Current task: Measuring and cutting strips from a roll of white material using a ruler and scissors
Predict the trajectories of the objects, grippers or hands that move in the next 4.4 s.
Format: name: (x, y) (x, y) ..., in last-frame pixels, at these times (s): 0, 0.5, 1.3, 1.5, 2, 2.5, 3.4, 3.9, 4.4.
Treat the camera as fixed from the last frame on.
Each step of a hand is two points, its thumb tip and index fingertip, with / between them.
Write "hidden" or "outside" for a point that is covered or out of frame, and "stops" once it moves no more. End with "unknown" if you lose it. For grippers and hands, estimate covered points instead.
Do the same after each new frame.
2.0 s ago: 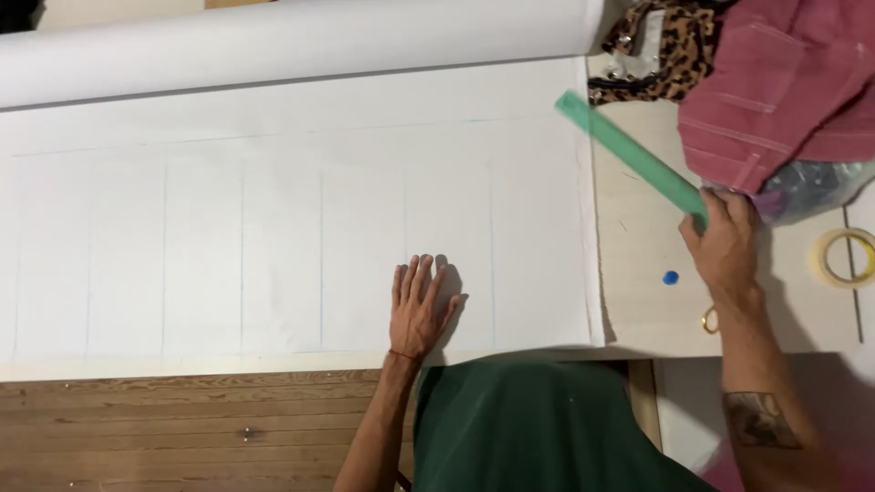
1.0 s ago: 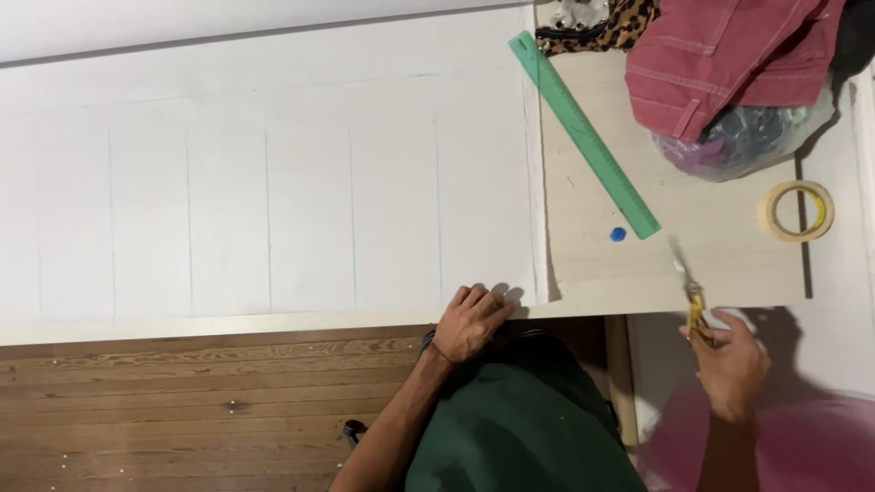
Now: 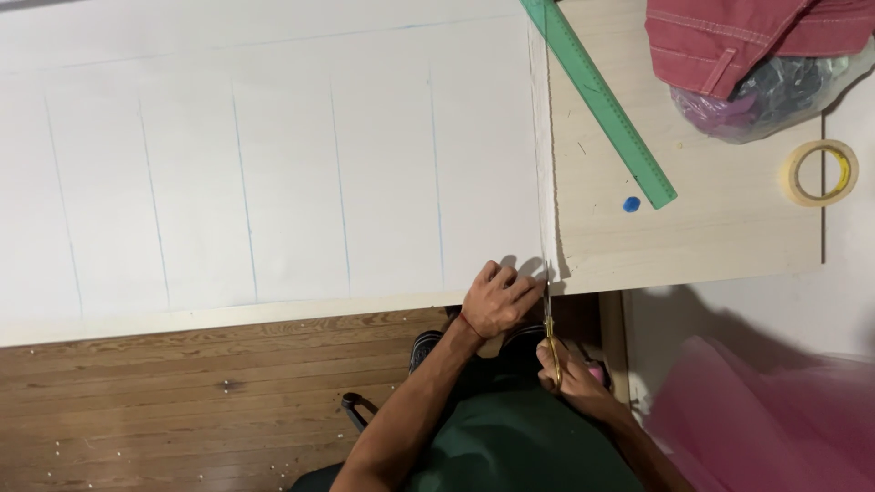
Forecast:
gold-handled scissors: (550, 325) (550, 322) (550, 298) (549, 293) (545, 281) (545, 277) (546, 270) (542, 255) (543, 239)
left hand: (536, 285)/(545, 277) (536, 286)/(544, 279) (538, 294)/(536, 294) (537, 294)/(537, 293) (536, 296)/(532, 299) (536, 293)/(531, 297) (539, 300)/(528, 291) (543, 305)/(527, 293) (544, 308)/(526, 297)
right hand: (540, 348)/(535, 362) (540, 348)/(540, 365) (544, 319)/(543, 342) (544, 314)/(544, 339) (541, 299)/(529, 318) (542, 294)/(518, 299) (543, 290)/(519, 299) (539, 274)/(522, 292) (540, 254)/(529, 270)

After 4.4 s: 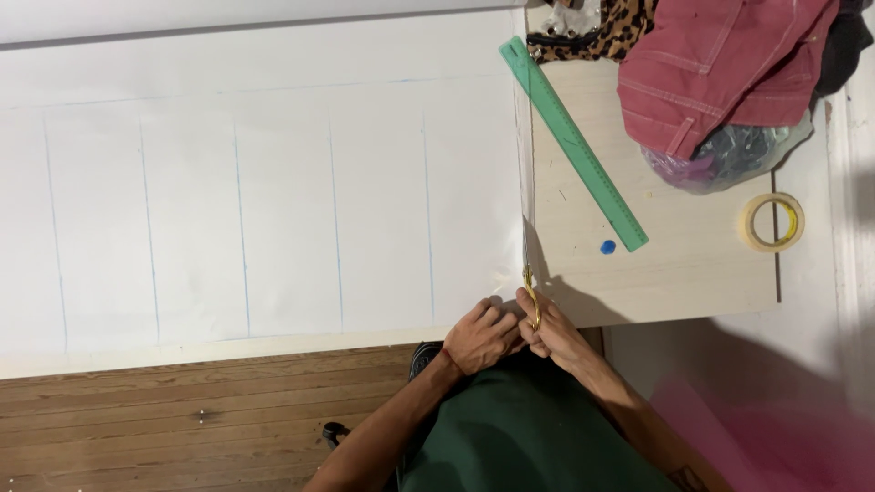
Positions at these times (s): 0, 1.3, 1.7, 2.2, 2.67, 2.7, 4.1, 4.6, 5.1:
gold-handled scissors: (528, 275) (522, 222) (523, 203) (522, 176) (518, 159) (518, 159) (523, 129) (551, 92) (552, 70)
left hand: (529, 341)/(511, 329) (523, 331)/(526, 317) (518, 322)/(535, 308) (518, 324)/(533, 308) (518, 325)/(533, 310) (518, 325)/(533, 310) (517, 327)/(532, 314) (548, 245)/(542, 220) (556, 132)/(547, 103)
right hand: (525, 288)/(514, 303) (517, 233)/(510, 252) (515, 215)/(505, 235) (512, 192)/(508, 214) (506, 172)/(501, 194) (508, 168)/(502, 192) (514, 127)/(524, 158) (545, 104)/(561, 113) (562, 73)/(585, 92)

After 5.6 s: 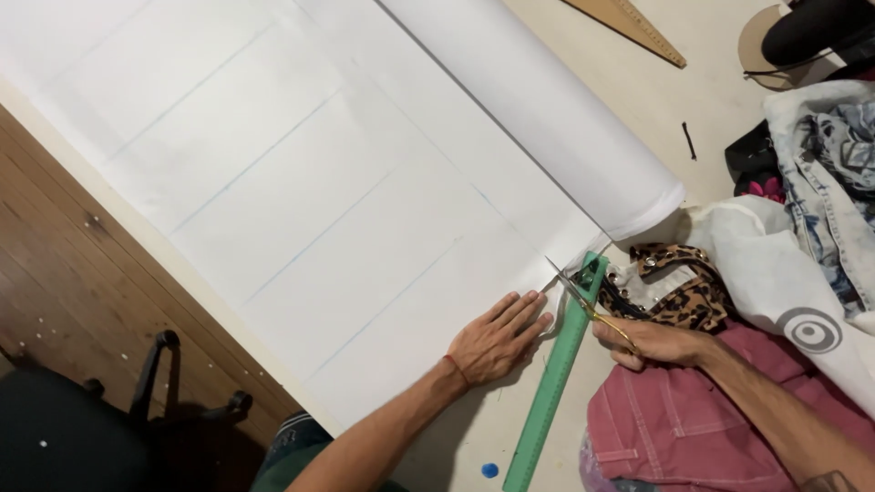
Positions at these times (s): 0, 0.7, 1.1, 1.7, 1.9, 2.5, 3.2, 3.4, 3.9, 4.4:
gold-handled scissors: (587, 306) (594, 307) (591, 306) (593, 306) (591, 306) (587, 302) (579, 292) (577, 288) (566, 277) (554, 263)
left hand: (535, 345)/(551, 316) (551, 339)/(555, 294) (558, 341)/(551, 290) stops
right hand: (592, 321)/(597, 346) (598, 326)/(595, 352) (596, 326)/(600, 350) (602, 327)/(597, 350) (597, 325)/(600, 349) (593, 323)/(588, 342) (585, 314)/(592, 336) (582, 308)/(589, 331) (573, 294)/(577, 314) (559, 282)/(552, 302)

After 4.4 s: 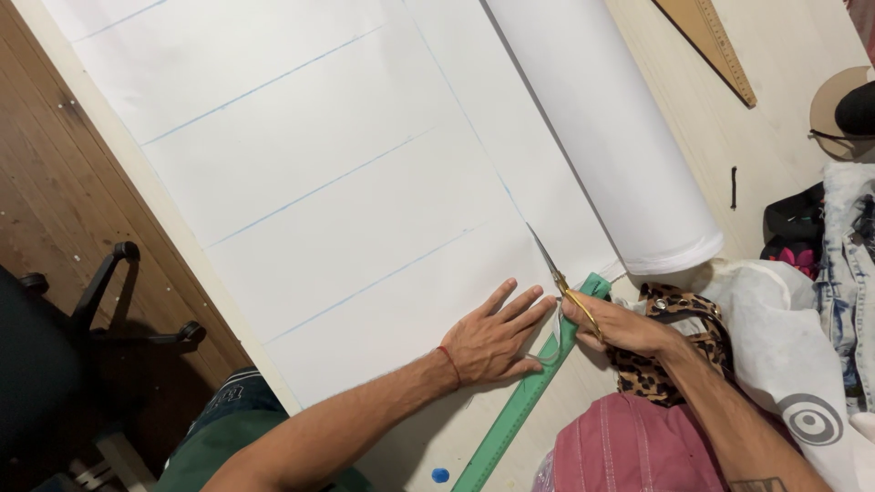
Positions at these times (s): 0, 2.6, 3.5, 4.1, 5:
gold-handled scissors: (561, 280) (536, 219) (531, 242) (525, 229) (510, 200)
left hand: (545, 371)/(550, 311) (513, 296)/(541, 279) (511, 369)/(537, 298) stops
right hand: (562, 302)/(547, 319) (533, 238)/(555, 251) (529, 267)/(543, 288) (522, 254)/(538, 275) (505, 222)/(525, 241)

